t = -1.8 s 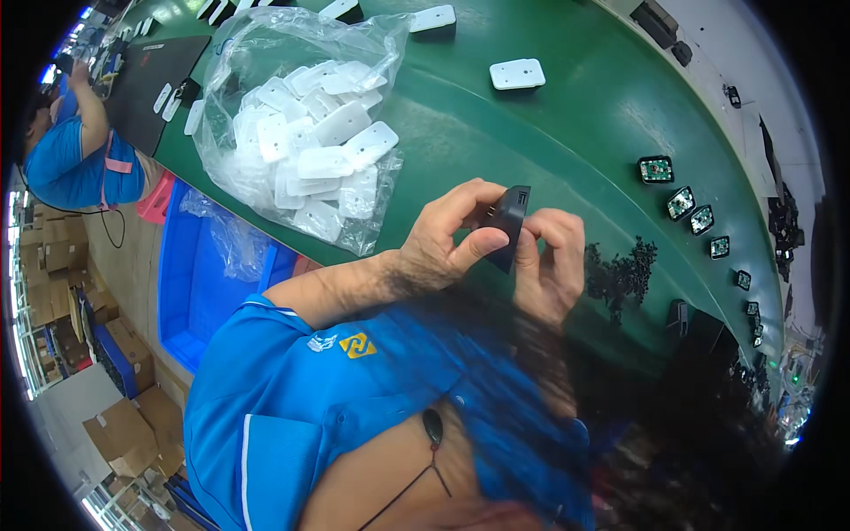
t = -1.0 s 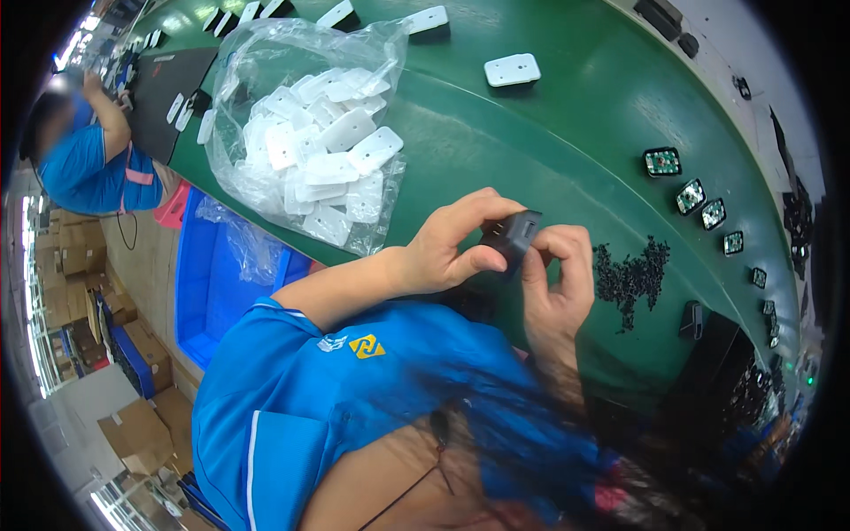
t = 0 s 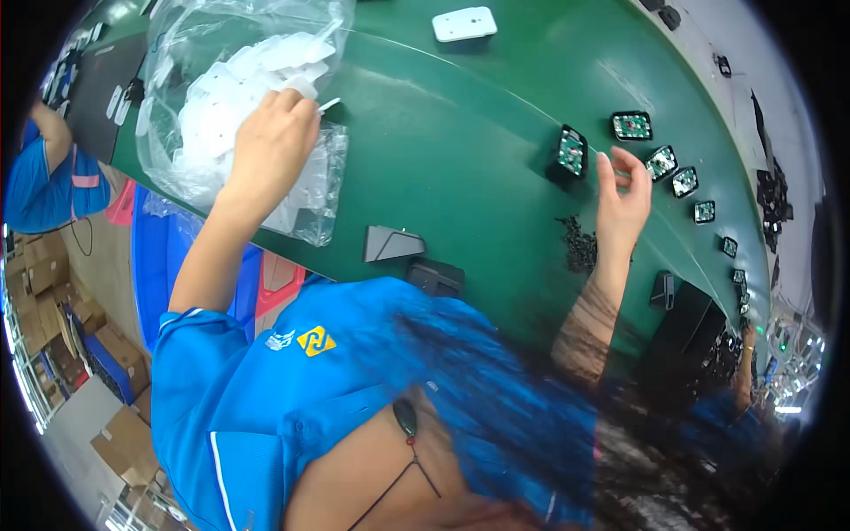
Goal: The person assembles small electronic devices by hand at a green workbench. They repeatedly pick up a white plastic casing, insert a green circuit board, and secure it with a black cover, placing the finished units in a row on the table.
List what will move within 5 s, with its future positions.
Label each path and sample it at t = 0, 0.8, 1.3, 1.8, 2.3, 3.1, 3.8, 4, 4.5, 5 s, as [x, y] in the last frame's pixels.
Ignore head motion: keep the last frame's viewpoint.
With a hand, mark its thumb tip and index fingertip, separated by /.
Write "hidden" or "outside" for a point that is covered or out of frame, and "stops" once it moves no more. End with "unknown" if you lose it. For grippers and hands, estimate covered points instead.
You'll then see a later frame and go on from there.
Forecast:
black housing with green circuit board: [631, 126] [631, 126] [631, 126] [631, 126] [631, 126] [631, 126] [626, 117] [624, 108] [507, 188] [477, 289]
white plastic cover: [324, 106] [466, 195] [474, 188] [478, 177] [489, 180] [498, 202] [469, 145] [455, 148] stops
small black button: hidden hidden [492, 186] [493, 182] [485, 186] [472, 158] [463, 139] stops
left hand: [317, 120]/[308, 113] [456, 182]/[471, 157] [473, 179]/[484, 168] [465, 172]/[473, 172] [479, 185]/[485, 184] [489, 205]/[486, 199] [458, 124]/[465, 114] [450, 131]/[461, 120] [494, 161]/[515, 178] [485, 235]/[488, 283]
right hand: [603, 156]/[608, 158] [559, 212]/[566, 197] [508, 191]/[519, 185] [504, 192]/[515, 186] [496, 194]/[509, 191] [498, 209]/[518, 196] [635, 133]/[638, 101] [618, 128]/[637, 104] [523, 230]/[561, 161] [507, 294]/[521, 276]

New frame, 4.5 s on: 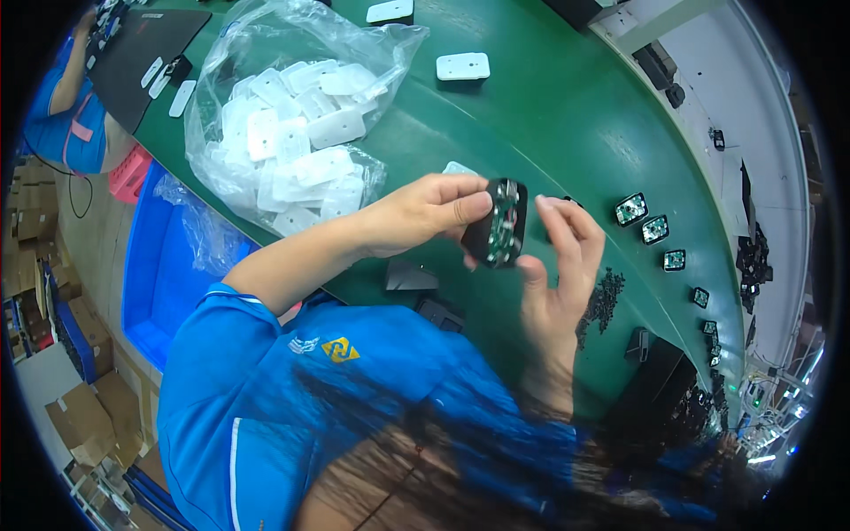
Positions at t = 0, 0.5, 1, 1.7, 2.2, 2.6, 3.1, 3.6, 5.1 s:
black housing with green circuit board: [498, 223] [468, 302] [506, 271] [496, 269] [490, 269] [494, 274] [512, 195] [460, 186] [539, 111]
white plastic cover: [460, 171] [460, 171] [460, 171] [460, 171] [460, 171] [460, 171] [467, 191] hidden [542, 97]
left hand: [491, 201]/[504, 217] [478, 257]/[475, 300] [498, 304]/[510, 245] [489, 304]/[504, 237] [477, 299]/[493, 231] [489, 230]/[488, 247] [445, 195]/[473, 165] [413, 192]/[462, 175] [455, 98]/[436, 91]
right hand: [508, 255]/[542, 204] [490, 309]/[504, 292] [516, 276]/[531, 269] [503, 279]/[510, 269] [494, 290]/[499, 275] [509, 300]/[501, 234] [519, 213]/[534, 181] [475, 202]/[476, 171] [488, 316]/[486, 278]

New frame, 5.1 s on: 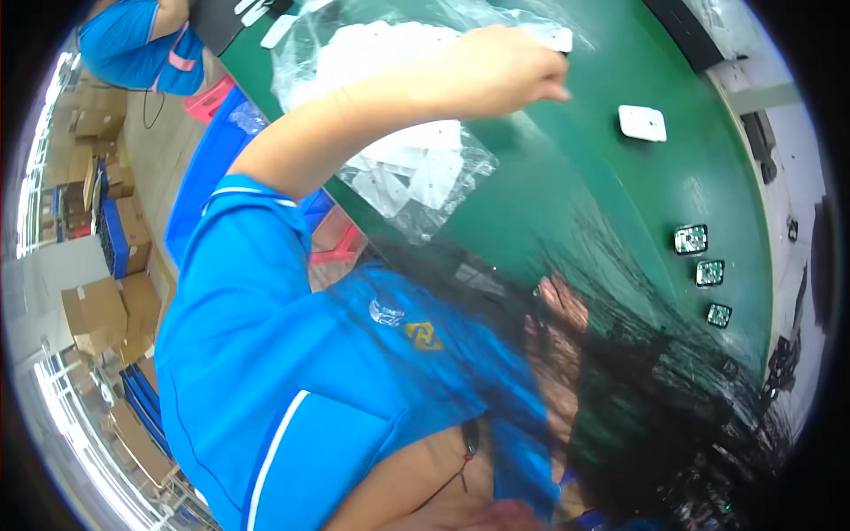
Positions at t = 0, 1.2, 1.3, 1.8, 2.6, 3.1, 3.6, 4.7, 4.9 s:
white plastic cover: hidden [452, 115] [486, 138] [626, 284] [607, 289] [622, 279] [622, 279] [605, 270] [604, 279]
small black button: hidden hidden hidden [627, 300] [619, 298] [615, 280] hidden [600, 275] [597, 257]
left hand: [560, 95]/[541, 82] [443, 124]/[471, 108] [486, 143]/[515, 127] [606, 289]/[634, 286] [604, 284]/[621, 282] [597, 273]/[605, 267] [600, 282]/[601, 272] [587, 273]/[585, 269] [588, 277]/[586, 274]
right hand: [535, 320]/[545, 283] [661, 327]/[665, 328] [663, 331]/[666, 332] [628, 298]/[644, 280] [609, 302]/[614, 300] [607, 290]/[613, 296] [601, 290]/[613, 294] [587, 286]/[601, 286] [594, 287]/[620, 274]

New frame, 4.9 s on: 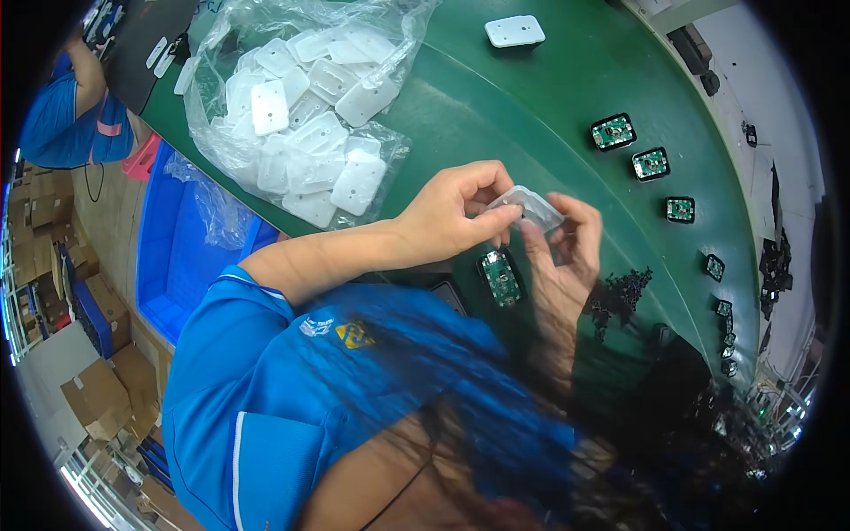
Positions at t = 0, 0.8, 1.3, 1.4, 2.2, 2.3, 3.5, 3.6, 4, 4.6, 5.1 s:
black housing with green circuit board: [612, 131] [609, 128] [561, 149] [552, 159] [536, 227] [529, 227] [564, 199] [587, 193] [581, 202] [516, 173] [542, 173]
white plastic cover: [527, 210] [491, 156] [491, 155] [492, 155] [494, 154] [494, 154] [499, 148] [494, 151] [512, 167] hidden hidden
small black button: [515, 190] [496, 144] [496, 146] [496, 146] [497, 151] [497, 152] [497, 145] [497, 144] [514, 166] hidden hidden
left hand: [512, 213]/[510, 210] [498, 125]/[506, 122] [548, 158]/[555, 128] [541, 156]/[550, 155] [528, 273]/[541, 190] [519, 263]/[531, 189] [516, 185]/[492, 138] [495, 184]/[487, 131] [485, 167]/[521, 139] [460, 166]/[508, 153] [506, 175]/[531, 139]
right hand: [524, 222]/[550, 203] [634, 148]/[626, 104] [536, 189]/[578, 156] [539, 208]/[587, 161] [549, 227]/[572, 226] [537, 226]/[553, 222] [568, 212]/[585, 181] [567, 197]/[596, 178] [575, 218]/[592, 189] [517, 186]/[519, 155] [538, 169]/[547, 142]

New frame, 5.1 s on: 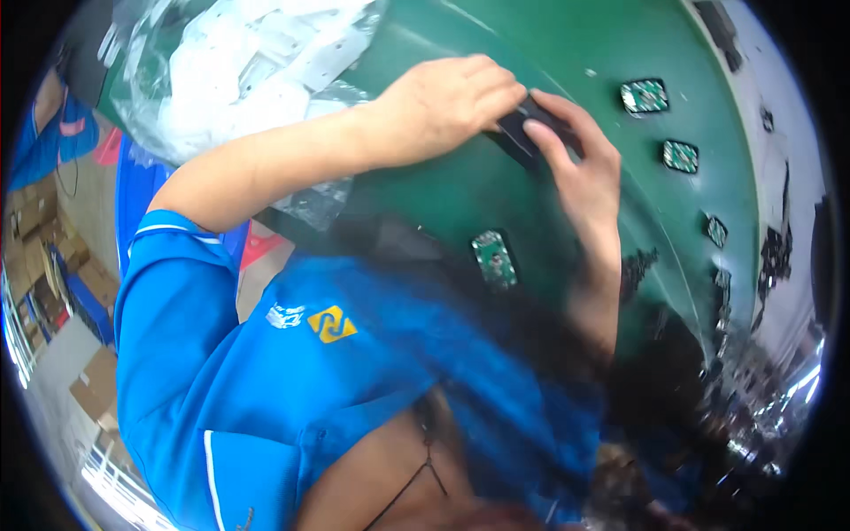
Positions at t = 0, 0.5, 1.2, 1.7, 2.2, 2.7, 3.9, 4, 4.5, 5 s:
black housing with green circuit board: [534, 130] [529, 26] [567, 45] stops
white plastic cover: hidden hidden hidden [367, 83] [399, 98] [544, 233] [561, 230] [562, 237] [566, 243] [565, 253]
small black button: hidden hidden hidden hidden [592, 234] [554, 231] [551, 216] [552, 222] [556, 230] [552, 236]
left hand: [489, 130]/[521, 89] [545, 5]/[528, 19] [323, 33]/[313, 20] [352, 101]/[351, 80] [391, 100]/[415, 63] [523, 228]/[553, 222] [533, 225]/[547, 213] [533, 229]/[548, 221] [538, 245]/[548, 231] [543, 247]/[540, 238]
right hand: [529, 126]/[541, 93] [664, 253]/[667, 244] [593, 251]/[598, 247] [600, 247]/[603, 244] [593, 243]/[592, 242] [551, 244]/[559, 245] [547, 224]/[555, 235] [548, 230]/[556, 241] [550, 240]/[560, 247] [561, 244]/[588, 233]

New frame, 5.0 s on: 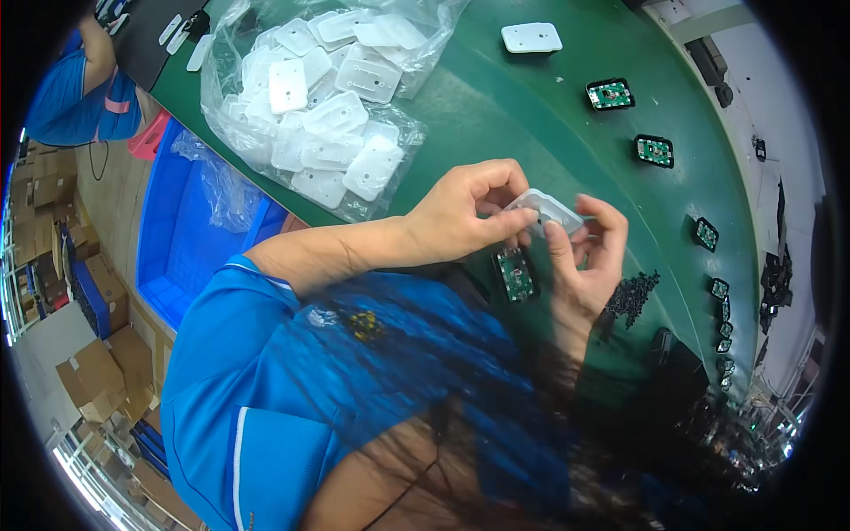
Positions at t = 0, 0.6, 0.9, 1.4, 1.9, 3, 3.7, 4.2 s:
black housing with green circuit board: [610, 94] [610, 94] [611, 95] [566, 138] [555, 242] [554, 243] [602, 217] [576, 229]
white plastic cover: [545, 214] [537, 197] [517, 175] [515, 157] [515, 157] [515, 157] [514, 170] [532, 181]
small black button: [537, 212] [530, 192] [517, 165] hidden hidden hidden hidden hidden
left hand: [527, 219]/[526, 213] [517, 169]/[528, 169] [514, 151]/[531, 145] [561, 137]/[569, 122] [554, 218]/[572, 199] [536, 281]/[572, 193] [517, 195]/[507, 142] [499, 180]/[535, 159]
right hand: [546, 222]/[570, 212] [537, 208]/[546, 193] [626, 127]/[627, 81] [540, 179]/[597, 119] [561, 245]/[579, 233] [549, 244]/[561, 237] [589, 209]/[599, 206] [575, 258]/[590, 223]

